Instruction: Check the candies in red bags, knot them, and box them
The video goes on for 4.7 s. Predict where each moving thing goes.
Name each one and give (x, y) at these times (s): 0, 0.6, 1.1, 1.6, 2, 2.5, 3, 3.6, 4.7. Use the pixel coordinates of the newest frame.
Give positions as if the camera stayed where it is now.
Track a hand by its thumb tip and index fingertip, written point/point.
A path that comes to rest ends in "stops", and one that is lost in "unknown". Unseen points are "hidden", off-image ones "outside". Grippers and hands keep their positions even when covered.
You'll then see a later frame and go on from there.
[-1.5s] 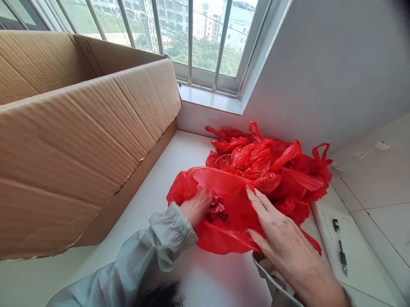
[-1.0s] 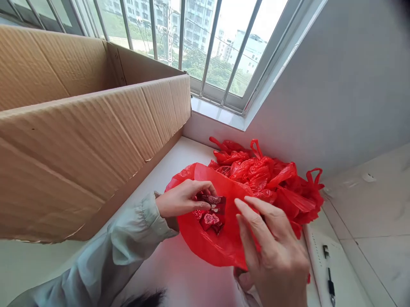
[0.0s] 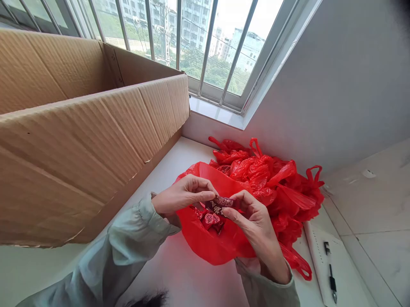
red plastic bag of red-wrapped candies: (215, 220) (215, 220) (215, 220) (215, 220) (215, 220) (211, 222) (209, 222) (212, 234) (212, 234)
red candy with white heart design: hidden hidden hidden hidden hidden hidden (200, 199) (212, 208) (224, 212)
right hand: (222, 208)/(225, 207) (218, 213)/(223, 213) (225, 204)/(222, 214) (228, 203)/(229, 215) (230, 201)/(230, 214) (232, 220)/(228, 227) (229, 236)/(219, 242) (216, 206)/(220, 211) (231, 210)/(237, 219)

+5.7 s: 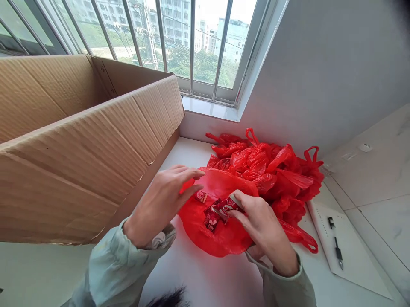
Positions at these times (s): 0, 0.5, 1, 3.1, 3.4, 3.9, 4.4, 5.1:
red plastic bag of red-wrapped candies: (217, 217) (215, 212) (214, 210) (212, 212) (212, 208) (211, 208) (212, 214) (212, 214)
dark COCO candy: hidden hidden hidden (223, 212) (212, 215) hidden hidden hidden
left hand: (204, 187)/(207, 181) (199, 191)/(204, 194) (215, 206)/(213, 199) (206, 199)/(206, 209) (209, 200)/(206, 196) (208, 197)/(205, 199) (217, 203)/(212, 201) (209, 199)/(204, 201)
right hand: (232, 209)/(237, 212) (222, 204)/(215, 201) (220, 204)/(215, 203) (229, 215)/(227, 218) (222, 215)/(215, 217) (215, 213)/(208, 203) (221, 195)/(223, 204) (219, 192)/(219, 200)

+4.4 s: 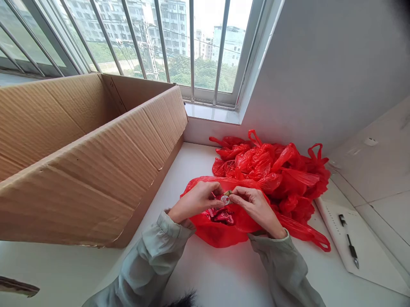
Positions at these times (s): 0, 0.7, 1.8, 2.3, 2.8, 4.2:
red plastic bag of red-wrapped candies: (221, 215) (221, 215) (224, 222) (224, 217) (214, 219) (219, 233)
left hand: (226, 204)/(221, 202) (218, 201)/(213, 203) (196, 200)/(198, 210) unknown
right hand: (229, 196)/(232, 205) (227, 193)/(228, 201) (259, 226)/(239, 223) (262, 224)/(259, 213) (265, 202)/(255, 206) (268, 267)/(250, 265)

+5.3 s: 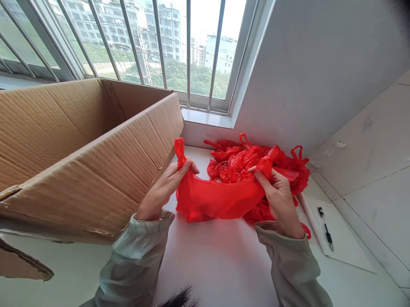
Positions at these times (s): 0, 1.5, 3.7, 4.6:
red plastic bag of red-wrapped candies: (218, 198) (212, 193) (208, 214) (213, 212)
left hand: (192, 161)/(195, 174) (189, 195)/(184, 201) (224, 183)/(224, 192) (201, 192)/(211, 200)
right hand: (259, 172)/(252, 172) (235, 199)/(236, 207) (226, 204)/(222, 208) (216, 196)/(212, 196)

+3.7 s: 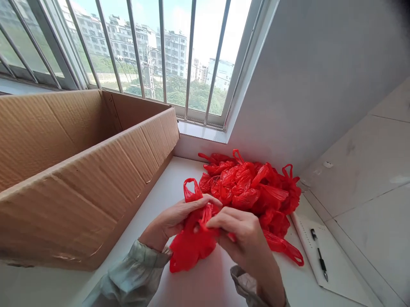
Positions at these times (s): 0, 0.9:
left hand: (213, 203)/(213, 213) (189, 212)/(199, 221)
right hand: (214, 227)/(209, 232) (205, 217)/(200, 217)

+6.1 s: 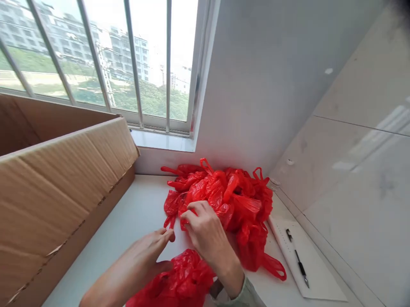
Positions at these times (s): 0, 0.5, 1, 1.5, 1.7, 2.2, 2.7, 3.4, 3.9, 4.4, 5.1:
red plastic bag with red and gold candies: (179, 280) (179, 280) (186, 290) (182, 273) (178, 283) (179, 291) (199, 291) outside outside outside outside
left hand: (162, 261)/(173, 238) (162, 255)/(161, 250) (170, 292)/(186, 279) (157, 267)/(150, 268) (137, 264)/(134, 266) (160, 280)/(149, 295) outside/(159, 252) unknown
right hand: (188, 221)/(180, 219) (189, 245)/(182, 246) (199, 284)/(191, 263) (218, 263)/(218, 272) (230, 279)/(230, 279) (201, 272)/(203, 277) (254, 283)/(262, 251) (222, 287)/(216, 277) (233, 270)/(206, 252) (192, 291)/(180, 263) (195, 297)/(184, 290)

